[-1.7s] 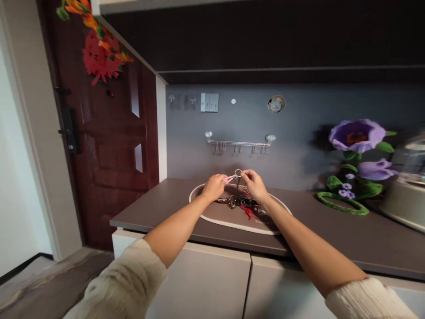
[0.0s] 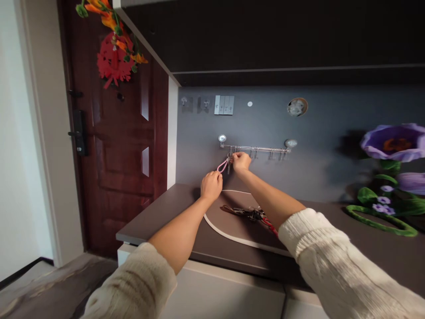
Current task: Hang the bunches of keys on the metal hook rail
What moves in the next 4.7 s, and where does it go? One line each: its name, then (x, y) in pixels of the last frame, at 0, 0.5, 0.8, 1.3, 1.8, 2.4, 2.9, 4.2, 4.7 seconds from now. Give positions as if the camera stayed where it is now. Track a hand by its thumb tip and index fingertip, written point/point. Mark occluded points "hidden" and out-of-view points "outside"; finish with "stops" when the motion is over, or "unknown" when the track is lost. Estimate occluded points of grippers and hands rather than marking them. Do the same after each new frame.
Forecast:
keys with brown strap: (232, 210) (232, 210) (232, 210) (232, 210) (232, 210) (240, 210) (234, 200) (240, 195) (246, 197)
left hand: (220, 175)/(221, 178) (219, 174)/(220, 178) (220, 175)/(221, 178) (231, 188)/(232, 190) (251, 209)/(248, 212) (246, 206)/(245, 211) (239, 192)/(239, 196) (237, 187)/(238, 193) (244, 193)/(246, 194)
right hand: (234, 154)/(231, 155) (234, 158)/(231, 158) (234, 160)/(231, 160) (242, 171)/(241, 173) (256, 202)/(254, 203) (255, 203)/(250, 202) (253, 199)/(249, 196) (252, 190)/(249, 191) (255, 187)/(251, 188)

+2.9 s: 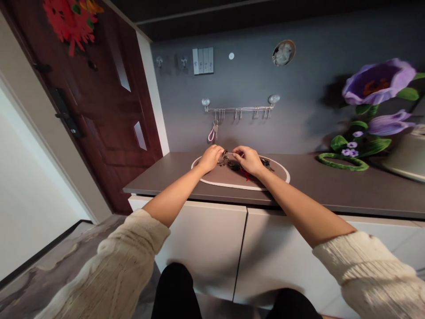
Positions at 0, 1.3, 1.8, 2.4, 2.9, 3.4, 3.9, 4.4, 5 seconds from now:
keys with brown strap: (222, 159) (226, 154) (231, 155) (226, 152) (220, 146) (217, 129) stops
left hand: (222, 150)/(223, 154) (220, 146)/(222, 152) (225, 150)/(229, 151) (222, 144)/(224, 147) (214, 142)/(216, 144) (208, 143)/(211, 146) (209, 143)/(211, 146) (209, 142)/(211, 145) (218, 148)/(219, 149)
right hand: (234, 155)/(232, 153) (232, 147)/(231, 148) (234, 143)/(232, 145) (228, 145)/(228, 147) (223, 134)/(225, 137) (222, 119)/(221, 121) (222, 119)/(221, 119) (223, 124)/(223, 125) (232, 137)/(230, 138)

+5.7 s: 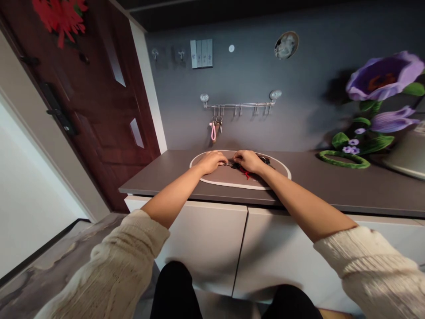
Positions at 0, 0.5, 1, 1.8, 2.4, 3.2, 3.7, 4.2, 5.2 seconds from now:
small silver key bunch: (228, 163) (228, 163) (227, 163) (222, 159) (225, 157) (227, 147) (223, 125) stops
left hand: (224, 163)/(229, 164) (224, 163)/(225, 165) (221, 161)/(222, 165) (223, 150)/(224, 153) (224, 148)/(225, 150) (217, 146)/(220, 148) stops
right hand: (235, 159)/(232, 160) (234, 160)/(232, 161) (234, 160)/(232, 161) (230, 157)/(229, 157) (229, 152)/(229, 154) (231, 139)/(232, 142) (228, 118)/(226, 121) (225, 113)/(223, 117) unknown

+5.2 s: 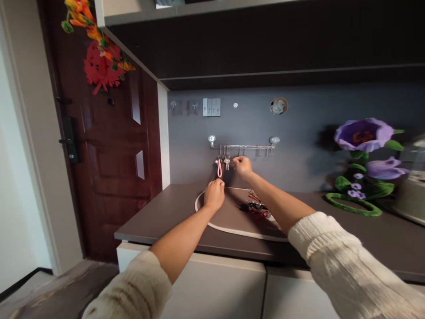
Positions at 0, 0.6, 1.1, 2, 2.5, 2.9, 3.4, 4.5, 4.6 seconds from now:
keys with black head: (244, 207) (244, 207) (244, 207) (243, 206) (244, 204) (246, 203) (248, 202) (233, 158) (233, 158)
left hand: (222, 183)/(224, 185) (231, 187)/(233, 189) (246, 205)/(246, 206) (241, 198)/(241, 201) (240, 194)/(241, 197) (240, 194)/(242, 196) (242, 193)/(243, 196) (225, 184)/(226, 187) (224, 184)/(226, 187)

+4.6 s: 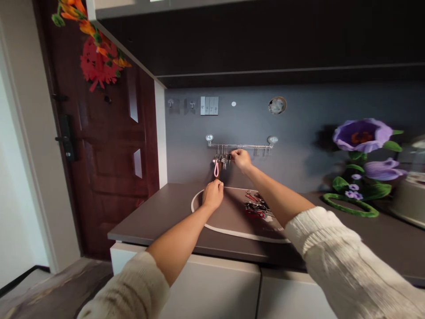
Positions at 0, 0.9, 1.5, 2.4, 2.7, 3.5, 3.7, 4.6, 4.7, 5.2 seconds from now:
left hand: (221, 183)/(223, 186) (221, 183)/(223, 186) (222, 184)/(223, 187) (239, 199)/(242, 201) (242, 203)/(245, 203) (241, 203)/(242, 205) (240, 200)/(241, 201) (246, 197)/(242, 198) (247, 198)/(243, 198) (241, 193)/(240, 194)
right hand: (233, 154)/(230, 155) (230, 155)/(229, 156) (234, 159)/(232, 161) (252, 188)/(249, 188) (256, 197)/(252, 197) (254, 199)/(249, 198) (252, 200)/(248, 199) (249, 199)/(248, 201) stops

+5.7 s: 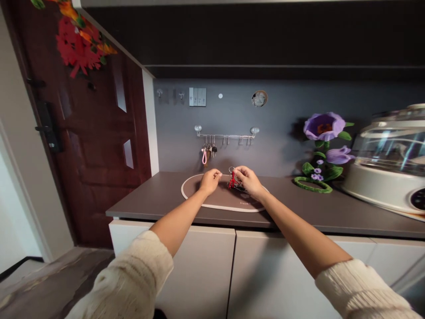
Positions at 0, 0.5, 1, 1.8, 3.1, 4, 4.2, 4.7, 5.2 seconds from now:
keys with red charm: (232, 178) (230, 166) (229, 153) (224, 152) (223, 155) stops
dark metal key bunch: hidden (235, 184) (235, 184) (235, 184) (235, 184) (235, 184) (231, 185) (226, 180) (228, 178)
left hand: (221, 174)/(222, 176) (218, 172)/(220, 177) (216, 172)/(219, 176) (217, 172)/(219, 176) (218, 175)/(220, 177) (228, 184)/(228, 187) (226, 183)/(224, 186) (223, 177)/(223, 179) (227, 173)/(227, 173)
right hand: (234, 170)/(234, 173) (232, 159)/(232, 162) (229, 145)/(230, 148) (225, 145)/(224, 147) (236, 154)/(235, 154) (236, 178)/(233, 178) (236, 178)/(233, 177) (233, 180)/(231, 178) (232, 178)/(230, 177)

